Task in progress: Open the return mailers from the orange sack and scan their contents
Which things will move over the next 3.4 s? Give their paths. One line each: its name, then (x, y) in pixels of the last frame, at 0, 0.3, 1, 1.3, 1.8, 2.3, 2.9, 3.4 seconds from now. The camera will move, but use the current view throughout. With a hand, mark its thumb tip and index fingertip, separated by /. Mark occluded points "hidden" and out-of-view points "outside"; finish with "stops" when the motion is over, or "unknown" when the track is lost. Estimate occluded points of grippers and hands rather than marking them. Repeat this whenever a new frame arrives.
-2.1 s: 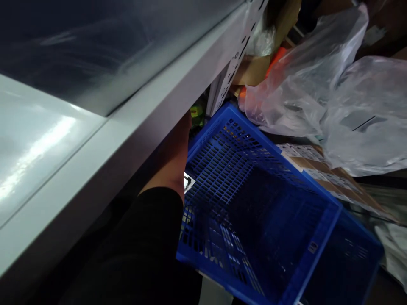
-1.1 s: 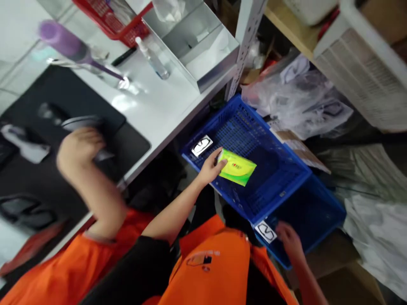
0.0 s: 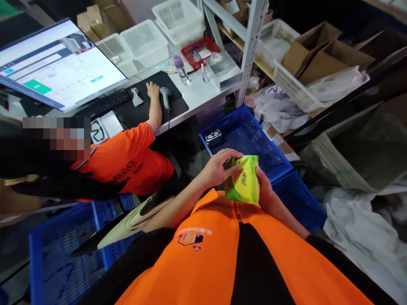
green and yellow tissue pack: (244, 180) (244, 183) (244, 180) (248, 175) (254, 171) (251, 176) stops
left hand: (244, 168)/(243, 160) (243, 169)/(241, 168) (235, 170)/(235, 172) (237, 191)/(235, 192) (237, 177)/(234, 176) (241, 181)/(236, 181) (234, 178)/(231, 180) (231, 172)/(223, 178)
right hand: (255, 167)/(241, 161) (255, 172)/(242, 160) (253, 171)/(243, 159) (259, 167)/(246, 162) (267, 168)/(257, 155) (254, 179)/(256, 160) (250, 178)/(255, 159) (250, 177)/(253, 159)

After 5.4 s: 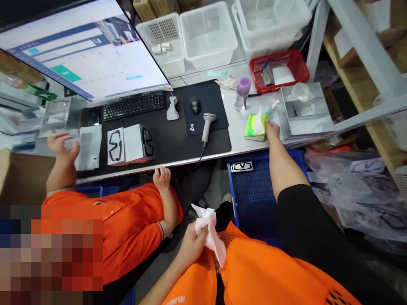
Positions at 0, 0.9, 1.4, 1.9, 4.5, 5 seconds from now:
white paper tissue: (209, 230) outside outside outside hidden hidden
left hand: (210, 223)/(214, 229) outside outside outside unknown
right hand: (264, 120)/(262, 124) outside outside outside unknown

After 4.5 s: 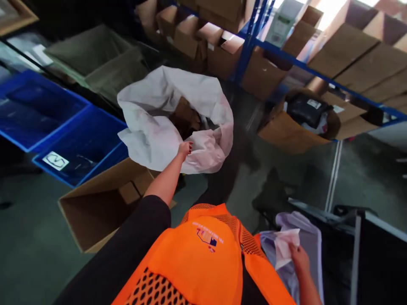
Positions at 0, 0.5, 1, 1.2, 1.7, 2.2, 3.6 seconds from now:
white paper tissue: hidden (291, 146) (269, 70) (240, 32) outside outside outside

